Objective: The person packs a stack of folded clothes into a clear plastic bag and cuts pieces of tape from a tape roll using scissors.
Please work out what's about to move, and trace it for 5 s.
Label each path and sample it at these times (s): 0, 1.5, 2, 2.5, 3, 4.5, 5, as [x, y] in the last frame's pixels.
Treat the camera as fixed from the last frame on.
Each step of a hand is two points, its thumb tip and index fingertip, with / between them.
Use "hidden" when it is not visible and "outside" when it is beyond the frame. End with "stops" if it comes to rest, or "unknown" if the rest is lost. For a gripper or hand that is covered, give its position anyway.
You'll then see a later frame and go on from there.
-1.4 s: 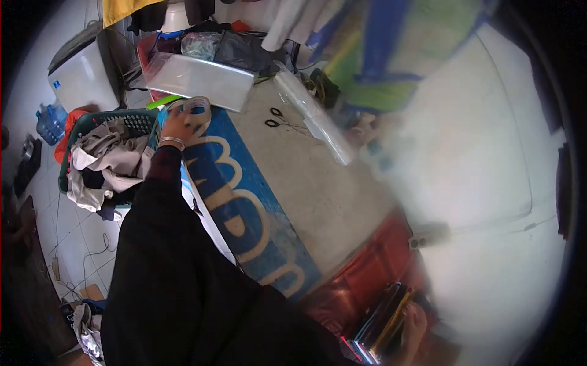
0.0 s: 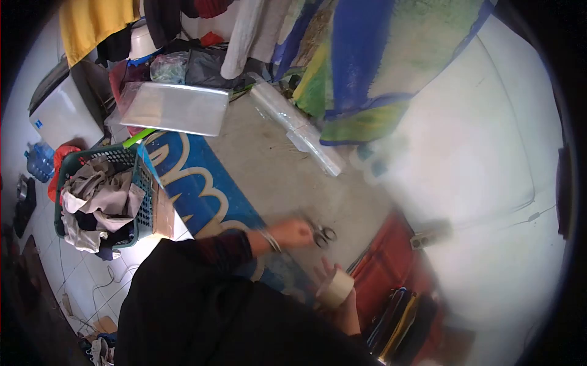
roll of tan tape: [337, 288] [344, 326] [352, 330] [345, 328] [360, 358] outside hidden
black-handled scissors: [319, 232] [340, 310] [348, 310] [340, 304] [360, 325] hidden hidden
flat pack of plastic bags: [175, 109] [170, 110] [170, 108] [175, 104] [250, 227] outside [302, 318]
left hand: [310, 240]/[307, 238] [162, 126]/[161, 129] [152, 122]/[151, 131] [161, 107]/[158, 109] [319, 284]/[318, 279] [343, 341]/[340, 332] [257, 308]/[253, 297]
right hand: [342, 275]/[332, 264] [348, 319]/[350, 315] [358, 317]/[357, 314] [348, 319]/[351, 317] [362, 332]/[366, 330] outside [307, 314]/[305, 303]

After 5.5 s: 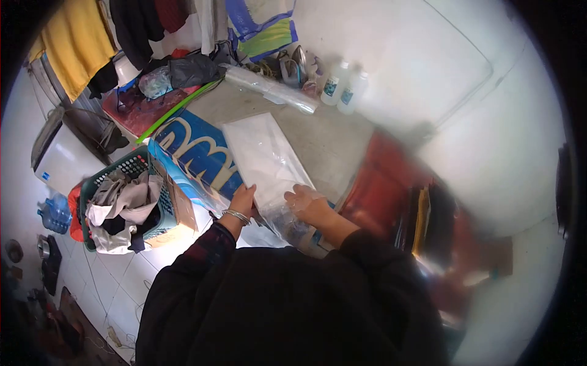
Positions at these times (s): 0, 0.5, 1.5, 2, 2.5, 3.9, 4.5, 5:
flat pack of plastic bags: [267, 167] [263, 163] [262, 169] [264, 165] [251, 150] [256, 136] stops
single clear plastic bag: hidden hidden [283, 205] [320, 228] [393, 287] [265, 217] [382, 222] [434, 282]
left hand: [253, 184]/[257, 181] [245, 184]/[243, 174] [279, 210]/[284, 204] [287, 198]/[287, 189] [253, 153]/[250, 147] [226, 205]/[205, 189] [197, 159]/[199, 144] [414, 287]/[426, 267]
right hand: [295, 209]/[292, 204] [289, 193]/[292, 192] [283, 211]/[284, 214] [369, 267]/[369, 262] [471, 267]/[465, 257] [272, 173]/[268, 165] [445, 229]/[443, 229] [484, 271]/[479, 268]

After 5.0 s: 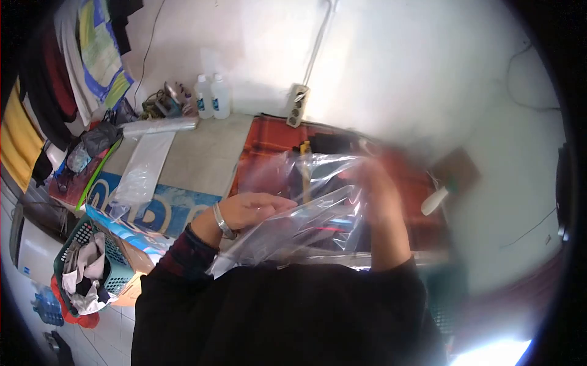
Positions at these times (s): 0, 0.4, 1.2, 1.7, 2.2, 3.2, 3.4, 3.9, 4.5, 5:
single clear plastic bag: [298, 209] [343, 225] [200, 230] [124, 137] [232, 113] [275, 200] [279, 207] [268, 221] [162, 283] [168, 284]
white spray bottle with green nozzle: [437, 199] [437, 199] [437, 199] [437, 199] [437, 199] [432, 200] [433, 198] [276, 196] [177, 263] [186, 281]
left hand: [276, 224]/[291, 200] [307, 207]/[307, 211] [113, 222]/[118, 230] unknown
right hand: [369, 165]/[357, 166] [402, 187]/[395, 187] [264, 179]/[263, 180] [194, 112]/[200, 116] [277, 88]/[269, 101] [437, 197]/[441, 198] [437, 179]/[440, 178] [276, 200]/[269, 184] [175, 276]/[172, 263] [187, 296]/[178, 288]

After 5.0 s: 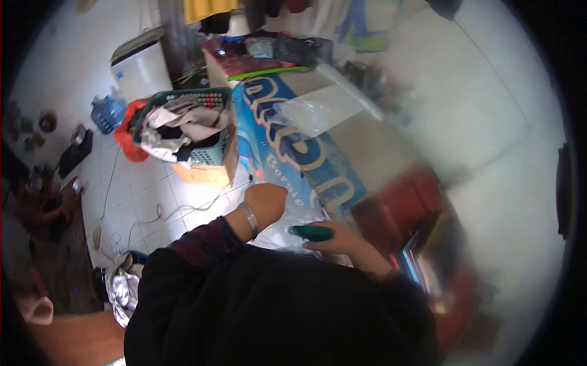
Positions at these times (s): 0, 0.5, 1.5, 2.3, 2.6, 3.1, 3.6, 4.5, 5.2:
single clear plastic bag: [289, 220] [285, 207] [491, 306] [476, 243] [479, 224] [455, 210] [459, 209] stops
white spray bottle with green nozzle: [314, 235] [473, 320] [453, 348] stops
left hand: [278, 202]/[280, 198] [244, 142]/[251, 139] [510, 283]/[514, 278] [452, 214]/[450, 211] [467, 226]/[463, 218] [422, 217]/[417, 214] [434, 221]/[430, 226] [437, 220]/[434, 225] [434, 211]/[430, 213]
right hand: [306, 247]/[300, 232] [496, 332]/[492, 321] [482, 301]/[499, 285] [468, 283]/[472, 284] [471, 257]/[474, 258] [444, 262]/[444, 260] [450, 256]/[443, 253] [444, 254]/[442, 251] [447, 254]/[447, 247]

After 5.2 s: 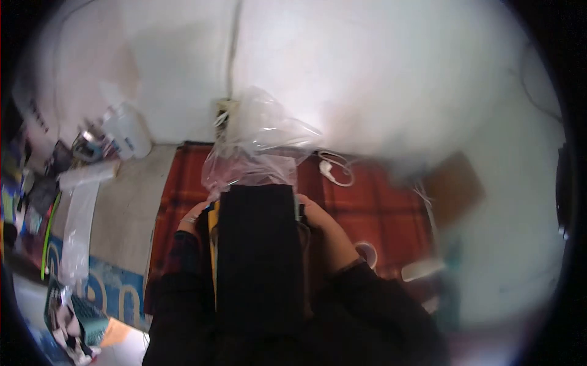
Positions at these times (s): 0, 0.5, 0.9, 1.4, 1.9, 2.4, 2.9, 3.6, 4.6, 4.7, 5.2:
single clear plastic bag: [255, 151] [267, 150] [259, 148] [259, 147] [248, 155] [242, 162] [241, 158] [241, 165] [237, 164] [232, 166] [234, 161]
left hand: [213, 199]/[218, 200] [210, 200]/[212, 200] [208, 205]/[210, 204] [209, 208]/[210, 205] [211, 225]/[212, 221] [209, 219]/[220, 219] [212, 239]/[217, 234] [207, 206]/[208, 209] [201, 204]/[201, 198] [205, 211]/[202, 202] [216, 193]/[214, 189]
right hand: [291, 207]/[284, 199] [287, 206]/[281, 198] [294, 186]/[296, 184] [284, 225]/[279, 221] [295, 235]/[292, 220] [289, 228]/[287, 217] [298, 228]/[297, 219] [306, 222]/[307, 220] [235, 257]/[230, 228] [234, 258]/[229, 228] [245, 217]/[244, 202]

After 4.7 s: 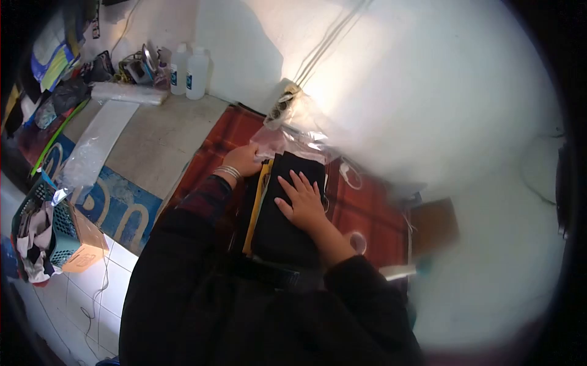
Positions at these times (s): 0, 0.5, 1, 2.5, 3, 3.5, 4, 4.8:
single clear plastic bag: [293, 135] [305, 131] [305, 125] [307, 153] [307, 155] [304, 160] [301, 165] [301, 193]
stack of folded clothes: [286, 210] [291, 209] [285, 214] [285, 214] [285, 214] [282, 218] [285, 222] [288, 239]
left hand: [257, 161]/[256, 153] [276, 150]/[274, 146] [292, 142]/[288, 141] [242, 195]/[239, 191] [243, 178]/[241, 172] [244, 191]/[244, 188] [237, 206]/[239, 206] [245, 239]/[246, 237]
right hand: [278, 201]/[282, 177] [304, 171]/[302, 162] [287, 152]/[297, 155] [324, 199]/[329, 198] [312, 202]/[315, 203] [308, 209]/[306, 210] [309, 227]/[305, 225] [328, 260]/[330, 257]

